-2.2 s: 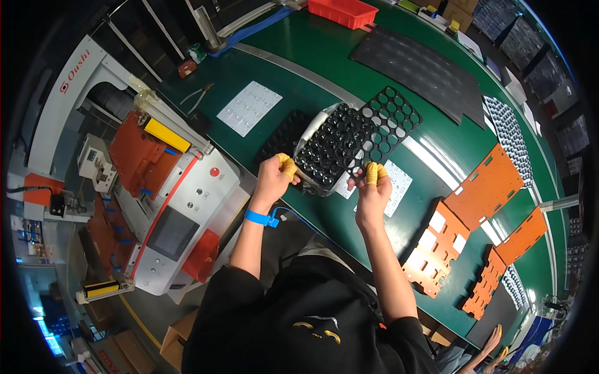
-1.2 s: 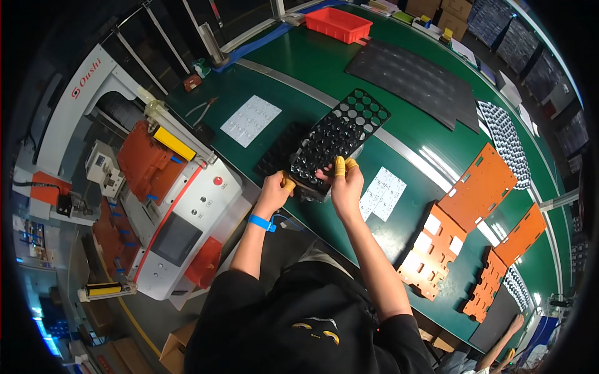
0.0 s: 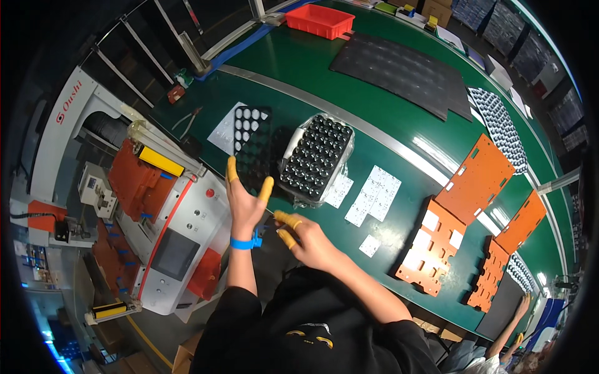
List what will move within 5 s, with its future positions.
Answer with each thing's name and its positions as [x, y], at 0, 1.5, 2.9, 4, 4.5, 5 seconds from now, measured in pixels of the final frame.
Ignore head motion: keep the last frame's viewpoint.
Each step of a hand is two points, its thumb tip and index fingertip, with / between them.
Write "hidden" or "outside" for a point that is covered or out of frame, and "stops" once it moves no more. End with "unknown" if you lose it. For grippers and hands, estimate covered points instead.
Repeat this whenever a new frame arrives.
black perforated plastic sheet: [252, 148] [269, 160] stops
small white circuit board: [370, 246] [370, 246] [395, 262] [410, 271] [410, 271] [423, 272]
small black round lens: hidden hidden [393, 277] [405, 281] [404, 278] hidden
left hand: [270, 180]/[234, 158] [295, 237]/[283, 220] [385, 265]/[391, 252] [397, 277]/[407, 263] [400, 285]/[408, 263] [395, 284]/[407, 272]
right hand: [286, 233]/[281, 217] [313, 207]/[315, 190] [385, 285]/[396, 274] [400, 288]/[412, 284] [403, 285]/[412, 278] [424, 281]/[410, 279]

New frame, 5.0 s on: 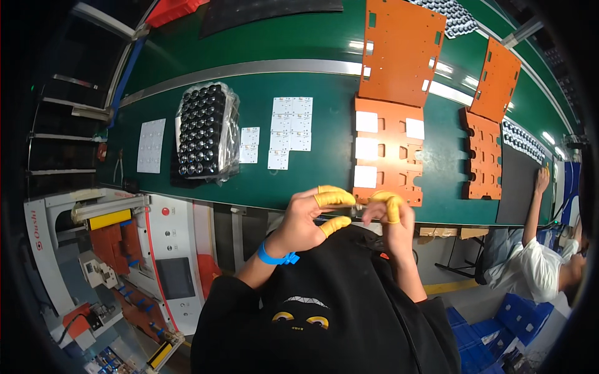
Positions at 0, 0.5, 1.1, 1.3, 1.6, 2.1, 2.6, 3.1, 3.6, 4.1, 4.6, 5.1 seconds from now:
small white circuit board: [377, 192] [397, 185] [415, 154] stops
small white circuit board: [278, 159] [278, 159] [278, 159] [278, 159] [289, 191] [252, 207] [263, 190] [325, 180] [337, 183] [347, 217] [355, 245] [407, 182]
small black round lens: hidden hidden hidden hidden hidden hidden [296, 194] [334, 194] [339, 193] hidden hidden hidden
left hand: [346, 220]/[352, 201] [335, 198]/[339, 185] [330, 193]/[332, 182] [305, 187]/[295, 170] [305, 214]/[299, 199] [259, 216]/[257, 211] [266, 201]/[260, 186] [317, 192]/[316, 176] [332, 200]/[328, 177] [344, 234]/[348, 218] [345, 240]/[356, 229] [318, 185]/[322, 176]
right hand: [383, 202]/[368, 203] [400, 189]/[402, 192] [422, 155]/[422, 159] [432, 158]/[431, 157] [319, 145]/[319, 134] [215, 176]/[207, 163] [298, 204]/[293, 187] [331, 207]/[341, 190] [341, 201]/[346, 190] [362, 216]/[351, 224] [363, 235]/[359, 236] [409, 183]/[411, 191]

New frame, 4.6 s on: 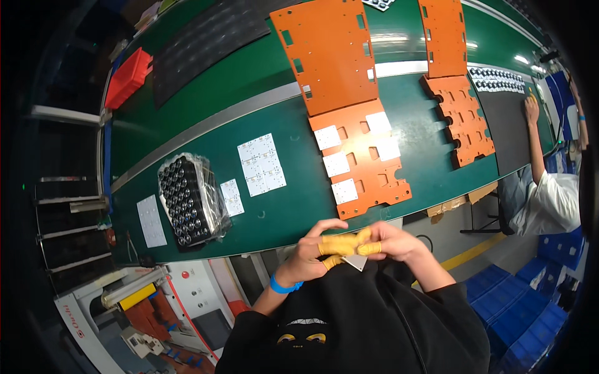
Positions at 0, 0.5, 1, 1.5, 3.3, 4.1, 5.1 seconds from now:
orange hinged fixture: [344, 108] [344, 108] [343, 109] [545, 129] stops
orange hinged fixture: [446, 77] [446, 77] [446, 77] [446, 77] [440, 84] [328, 118] [322, 120]
small white circuit board: [355, 261] [393, 176] [388, 175] hidden hidden hidden hidden
small white circuit board: [274, 179] [274, 179] [274, 179] [274, 179] [274, 179] [271, 182] [260, 244]
left hand: [344, 258]/[350, 246] [308, 211]/[308, 202] [298, 89]/[280, 74] [293, 169]/[297, 160] [436, 135]/[433, 137] [297, 190]/[289, 179] [274, 251]/[269, 245]
right hand: [361, 248]/[358, 248] [395, 176]/[400, 183] [398, 167]/[398, 169] [424, 157]/[417, 157] [514, 256]/[513, 244] [380, 180]/[383, 160] [237, 227]/[229, 212]

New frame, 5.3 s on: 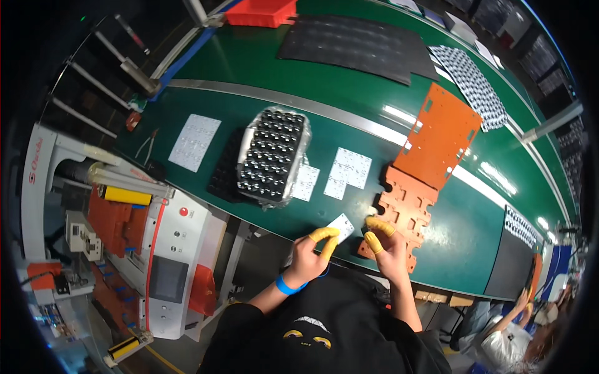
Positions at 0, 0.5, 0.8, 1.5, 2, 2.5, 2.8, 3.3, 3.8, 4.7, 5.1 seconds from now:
small white circuit board: [341, 228] [397, 236] [400, 234] [402, 235] [383, 261] [373, 238] [378, 233] stops
small white circuit board: [335, 188] [335, 188] [335, 188] [335, 188] [335, 188] [335, 188] [335, 188] [335, 188] [323, 234] [353, 233] [384, 234]
small black round lens: [368, 229] [386, 246] [386, 245] [387, 244] hidden hidden hidden hidden hidden hidden hidden
small black round lens: hidden hidden hidden hidden hidden hidden hidden hidden hidden [371, 238] [379, 247]
left hand: [333, 242]/[334, 229] [375, 245]/[380, 228] [376, 244]/[382, 229] [383, 250]/[386, 230] [365, 272]/[372, 256] [359, 243]/[354, 237] [367, 235]/[360, 233] [351, 222]/[344, 208] [327, 257]/[326, 239] [343, 245]/[346, 236] [372, 244]/[374, 221]
right hand: [363, 237]/[366, 220] [381, 256]/[392, 245] [385, 251]/[394, 246] [388, 253]/[395, 243] [372, 270]/[369, 274] [408, 249]/[387, 261] [410, 244]/[392, 254] [395, 241]/[384, 248] [301, 198]/[299, 183] [369, 246]/[372, 232] [376, 256]/[385, 245]

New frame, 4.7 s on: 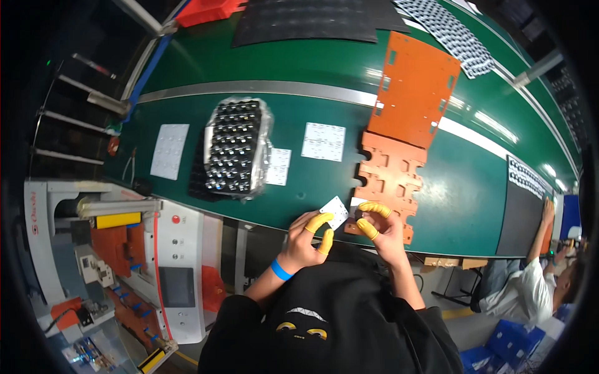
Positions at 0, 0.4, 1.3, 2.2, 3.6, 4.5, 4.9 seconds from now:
small white circuit board: [334, 212] [368, 209] [368, 210] [364, 216] [368, 183] stops
small white circuit board: [332, 151] [332, 151] [332, 151] [332, 151] hidden [332, 208] [366, 204]
small black round lens: [357, 214] [367, 222] [368, 217] hidden hidden hidden hidden
small black round lens: hidden hidden hidden hidden hidden [365, 205] [367, 217]
left hand: [328, 226]/[328, 216] [358, 221]/[356, 195] [359, 221]/[358, 198] [359, 215]/[359, 209] [337, 227]/[337, 210] [324, 219]/[326, 206] [355, 213]/[361, 194]
right hand: [356, 223]/[357, 208] [366, 232]/[373, 220] [367, 230]/[375, 215] [383, 218]/[384, 205] [294, 179]/[290, 164] [360, 214]/[364, 197] [364, 228]/[374, 216]

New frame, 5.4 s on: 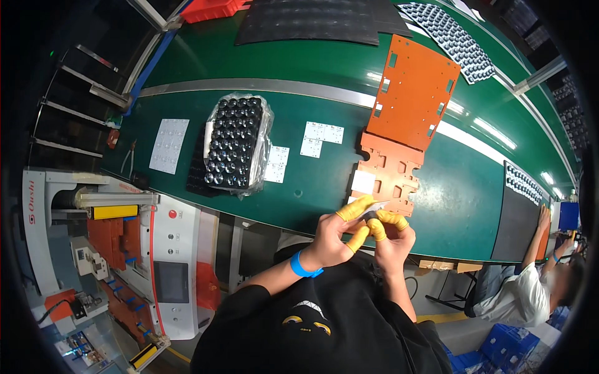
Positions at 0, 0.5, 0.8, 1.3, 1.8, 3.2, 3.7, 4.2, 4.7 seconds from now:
small white circuit board: [373, 208] [379, 204] [376, 200] [367, 174] [367, 157] stops
small white circuit board: [311, 148] [311, 148] [311, 148] [311, 148] [311, 148] [311, 148] [322, 228] [287, 222] [335, 206]
small black round lens: hidden hidden hidden hidden hidden hidden hidden [246, 173] [348, 225]
left hand: [364, 226]/[367, 196] [371, 222]/[376, 211] [369, 224]/[377, 208] [364, 178]/[357, 170] [364, 158]/[355, 160] [332, 175]/[320, 158] [321, 241]/[328, 230] [288, 232]/[285, 223] [322, 212]/[319, 191]
right hand: [368, 223]/[375, 216] [378, 216]/[377, 218] [380, 212]/[377, 220] [391, 209]/[383, 215] [376, 208]/[373, 213] [376, 203]/[372, 209] [277, 188]/[273, 174] [246, 185]/[245, 169] [345, 237]/[353, 220]

